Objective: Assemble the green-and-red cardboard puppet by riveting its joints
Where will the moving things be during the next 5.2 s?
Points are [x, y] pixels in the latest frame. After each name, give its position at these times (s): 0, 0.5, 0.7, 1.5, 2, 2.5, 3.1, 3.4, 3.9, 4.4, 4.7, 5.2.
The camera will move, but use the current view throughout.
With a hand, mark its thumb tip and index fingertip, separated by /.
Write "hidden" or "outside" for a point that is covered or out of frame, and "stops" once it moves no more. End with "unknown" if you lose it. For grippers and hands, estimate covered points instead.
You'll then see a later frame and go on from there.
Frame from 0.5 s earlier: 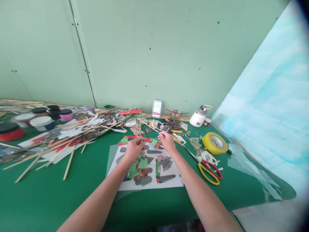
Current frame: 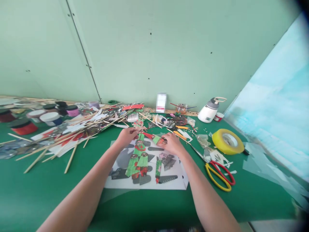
small narrow green-and-red piece: [158, 168] [158, 168] [158, 168] [158, 168] [158, 168] [158, 168] [158, 168] [158, 168] [158, 168] [158, 168] [158, 168] [163, 173]
left hand: [140, 131]/[140, 134] [139, 137]/[141, 138] [138, 137]/[140, 138] [131, 136]/[135, 133] [130, 132]/[134, 130] [129, 138]/[134, 133] [130, 135]/[134, 134] [132, 134]/[134, 133] [135, 141]/[137, 133] [126, 136]/[129, 130] [128, 137]/[131, 132] [128, 135]/[130, 132]
right hand: [160, 144]/[161, 139] [160, 145]/[158, 143] [162, 148]/[157, 145] [157, 147]/[155, 141] [161, 148]/[158, 146] [163, 145]/[161, 144] [160, 148]/[160, 146] [165, 139]/[164, 139] [165, 136]/[164, 138] [160, 148]/[160, 150] [159, 163]/[159, 161] [167, 171]/[161, 166]

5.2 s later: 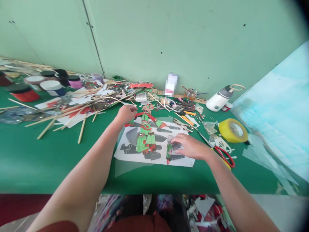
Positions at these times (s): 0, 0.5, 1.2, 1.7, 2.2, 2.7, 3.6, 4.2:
green-and-red cardboard puppet: [145, 130] [145, 129] [145, 131] [147, 131] [150, 131] [150, 131] [149, 133] [156, 145]
left hand: [136, 114]/[138, 112] [135, 113]/[137, 113] [137, 116]/[139, 112] [143, 113]/[144, 109] [143, 112]/[146, 110] [144, 111]/[148, 111] [145, 107]/[148, 109] [161, 122]/[162, 122]
right hand: [176, 151]/[170, 145] [172, 157]/[172, 154] [170, 110]/[169, 111] [159, 123]/[157, 121] [163, 120]/[161, 118] [165, 117]/[159, 118] [159, 131]/[153, 121] [166, 113]/[166, 119]

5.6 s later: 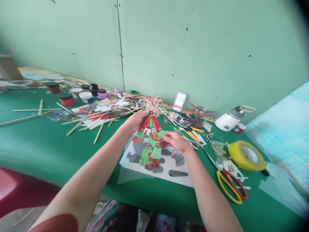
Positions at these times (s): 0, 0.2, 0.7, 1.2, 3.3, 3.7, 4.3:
green-and-red cardboard puppet: [154, 138] [153, 138] [150, 137] [149, 136] hidden [129, 126] [129, 127]
left hand: [151, 112]/[153, 115] [150, 111]/[151, 114] [149, 109]/[148, 112] [149, 108]/[148, 110] unknown
right hand: [163, 136]/[162, 139] [162, 138]/[164, 140] [162, 138]/[163, 138] [154, 149]/[150, 139] [178, 127]/[176, 127] [187, 124]/[185, 126] [167, 133]/[166, 137]

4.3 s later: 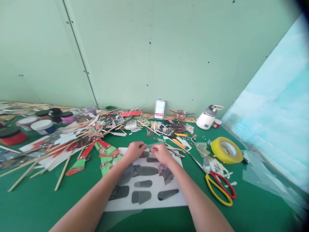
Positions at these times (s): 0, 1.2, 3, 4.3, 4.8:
bunch of wooden chopsticks: hidden hidden hidden [148, 107] [133, 136]
clear plastic chopstick wrapper: hidden hidden hidden [145, 108] [127, 131]
left hand: [147, 144]/[145, 150] [145, 150]/[146, 153] [144, 149]/[146, 153] [143, 149]/[145, 152] [135, 134]/[140, 135]
right hand: [151, 150]/[151, 154] [136, 119]/[136, 122] [140, 115]/[142, 113] [158, 105]/[159, 101] [144, 144]/[147, 149]

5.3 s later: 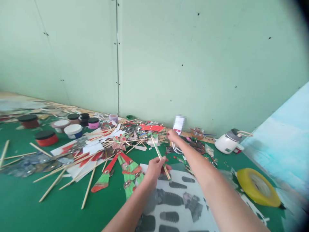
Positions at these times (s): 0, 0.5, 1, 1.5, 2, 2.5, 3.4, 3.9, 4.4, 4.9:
bunch of wooden chopsticks: [160, 157] [161, 158] [162, 158] [163, 162] [167, 157] [180, 155] [233, 169] [219, 171] [215, 173] [205, 173]
clear plastic chopstick wrapper: [157, 150] [158, 152] [158, 152] [157, 151] [163, 148] [179, 156] [179, 161] [195, 173] [198, 179] [193, 179]
left hand: [167, 156]/[167, 162] [167, 158]/[169, 163] [168, 159]/[170, 162] [162, 155]/[164, 154] [172, 156]/[172, 158] [187, 169]/[190, 175] [182, 174]/[174, 179] [193, 182]/[184, 192] [198, 186]/[189, 197] [200, 185]/[193, 187]
right hand: [165, 136]/[166, 134] [175, 135]/[176, 132] [199, 139]/[194, 140] [177, 185]/[177, 190] [175, 186]/[172, 191] [182, 178]/[180, 189] [241, 164]/[233, 165] [213, 163]/[204, 164] [203, 169]/[198, 172] [193, 176]/[191, 181]

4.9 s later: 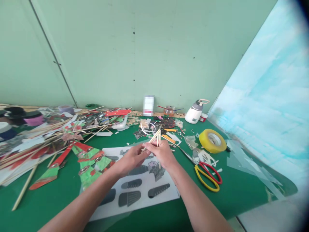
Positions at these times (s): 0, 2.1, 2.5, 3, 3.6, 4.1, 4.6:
bunch of wooden chopsticks: [157, 139] [163, 145] [151, 144] [139, 154] [142, 153] [141, 152] [142, 155]
left hand: [151, 150]/[149, 155] [158, 193]/[166, 190] [150, 151]/[151, 158] [141, 153]/[142, 160] [142, 153]/[149, 157] [142, 152]/[149, 156] [145, 157]/[152, 160]
right hand: [146, 144]/[145, 150] [170, 130]/[168, 132] [148, 128]/[148, 134] [137, 140]/[131, 147] [144, 136]/[143, 143] [145, 136]/[142, 144] [144, 140]/[144, 146]

